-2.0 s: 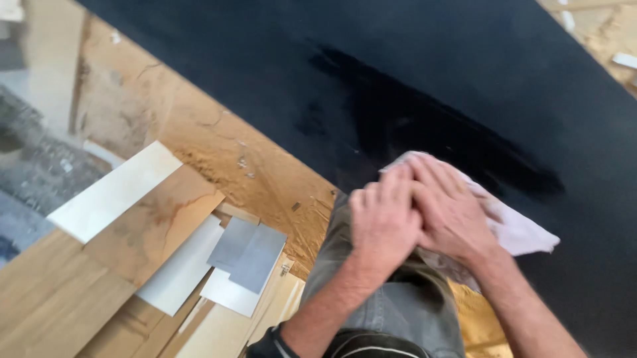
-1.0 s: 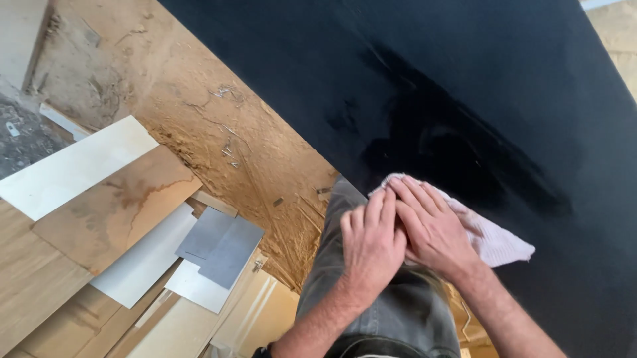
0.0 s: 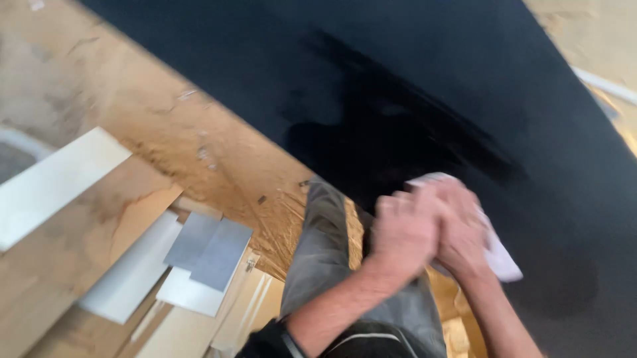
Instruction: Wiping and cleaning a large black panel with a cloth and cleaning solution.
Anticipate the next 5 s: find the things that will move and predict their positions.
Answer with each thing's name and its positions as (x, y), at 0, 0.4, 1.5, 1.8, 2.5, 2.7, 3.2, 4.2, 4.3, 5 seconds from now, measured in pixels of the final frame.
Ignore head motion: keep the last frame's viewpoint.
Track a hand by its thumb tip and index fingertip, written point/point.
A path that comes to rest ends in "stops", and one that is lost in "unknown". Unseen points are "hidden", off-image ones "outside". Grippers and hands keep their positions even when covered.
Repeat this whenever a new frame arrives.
pale pink cloth: (463, 227) (371, 147) outside (340, 13) (471, 206) (360, 87) outside outside outside outside
left hand: (433, 223)/(434, 206) (328, 104)/(330, 87) (217, 19)/outside outside outside outside outside outside outside outside
right hand: (417, 224)/(426, 195) (322, 124)/(325, 83) outside unknown

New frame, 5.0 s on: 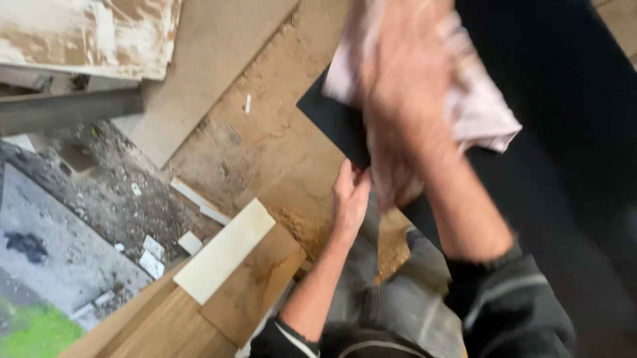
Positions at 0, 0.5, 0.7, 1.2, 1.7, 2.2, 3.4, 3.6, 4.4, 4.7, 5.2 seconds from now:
pale pink cloth: (418, 89) (450, 134) (368, 145) (545, 170) (567, 248) (465, 230) (416, 118) (406, 95) outside (601, 250) (596, 206)
left hand: (368, 165)/(365, 155) (339, 154)/(362, 158) (310, 161)/(351, 146) (355, 158)/(364, 158) (349, 154)/(357, 154) (347, 154)/(352, 158) (358, 161)/(358, 175) (357, 158)/(362, 164) (364, 157)/(374, 155) (351, 155)/(363, 153) (342, 154)/(351, 154)
right hand: (386, 56)/(407, 26) (411, 113)/(445, 73) (326, 143)/(312, 102) (525, 115)/(576, 84) (560, 235)/(609, 226) (443, 219)/(485, 198) unknown

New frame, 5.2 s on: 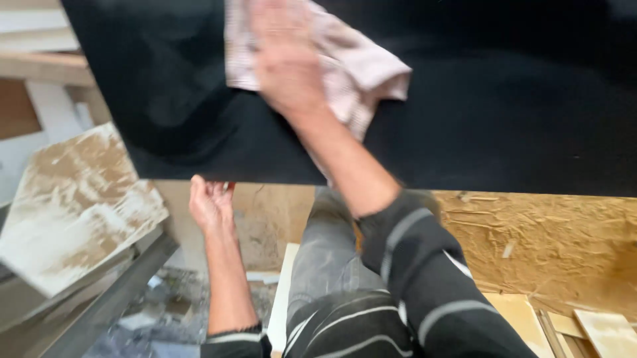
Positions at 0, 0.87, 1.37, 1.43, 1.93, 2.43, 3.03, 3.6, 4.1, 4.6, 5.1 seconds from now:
pale pink cloth: (314, 65) (561, 122) outside outside outside outside outside outside outside outside outside
left hand: (192, 178)/(203, 171) (191, 168)/(198, 160) (590, 140)/outside (596, 146)/outside (595, 151)/outside (592, 152)/(634, 71) (579, 148)/(621, 72) outside outside outside outside

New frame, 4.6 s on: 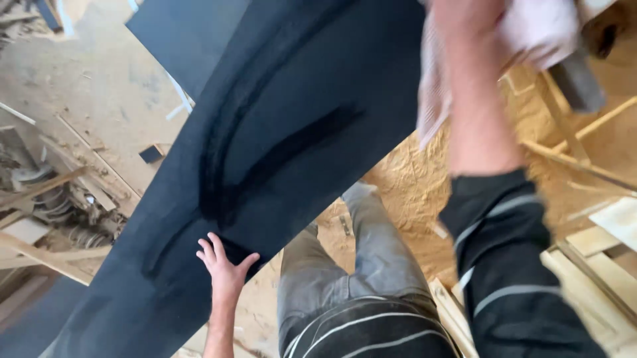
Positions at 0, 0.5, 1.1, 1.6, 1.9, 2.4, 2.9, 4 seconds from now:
pale pink cloth: (493, 40) (415, 63) outside outside outside outside outside hidden
left hand: (258, 255)/(211, 233) (367, 166)/(317, 117) (369, 159)/(315, 113) (480, 59)/outside (494, 47)/outside (492, 50)/outside (494, 47)/outside (490, 51)/outside
right hand: (383, 29)/(392, 11) (377, 65)/(383, 29) outside outside outside outside outside unknown

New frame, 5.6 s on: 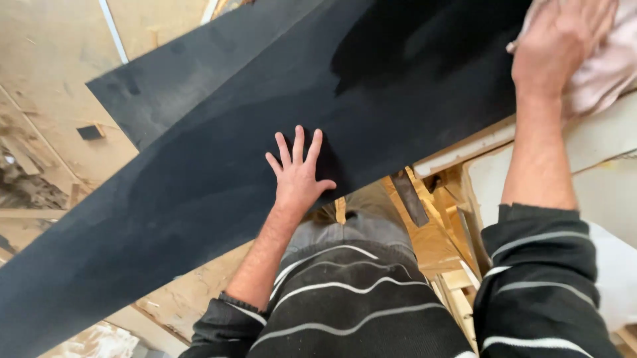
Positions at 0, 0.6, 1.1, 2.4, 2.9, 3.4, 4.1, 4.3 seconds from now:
pale pink cloth: hidden (454, 160) (383, 254) outside outside outside (203, 333) (190, 317)
left hand: (333, 188)/(317, 133) (334, 190)/(318, 135) (361, 264)/(359, 228) outside outside outside (201, 330)/(219, 321) (204, 324)/(217, 313)

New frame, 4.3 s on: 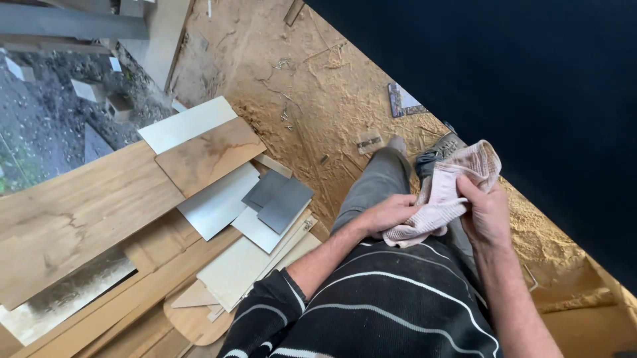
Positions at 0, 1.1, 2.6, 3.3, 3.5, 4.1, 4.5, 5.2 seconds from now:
pale pink cloth: (445, 194) (382, 12) outside outside outside (371, 65) outside outside
left hand: (426, 208)/(434, 213) (359, 45)/(362, 47) (329, 14)/(327, 23) (329, 12)/(327, 23) (330, 15)/(329, 25) (310, 9)/(333, 42) (353, 0)/(366, 2) (351, 4)/outside
right hand: (460, 179)/(458, 168) (362, 20)/(383, 6) outside outside outside (367, 80)/(367, 60) (362, 10)/outside (406, 10)/outside

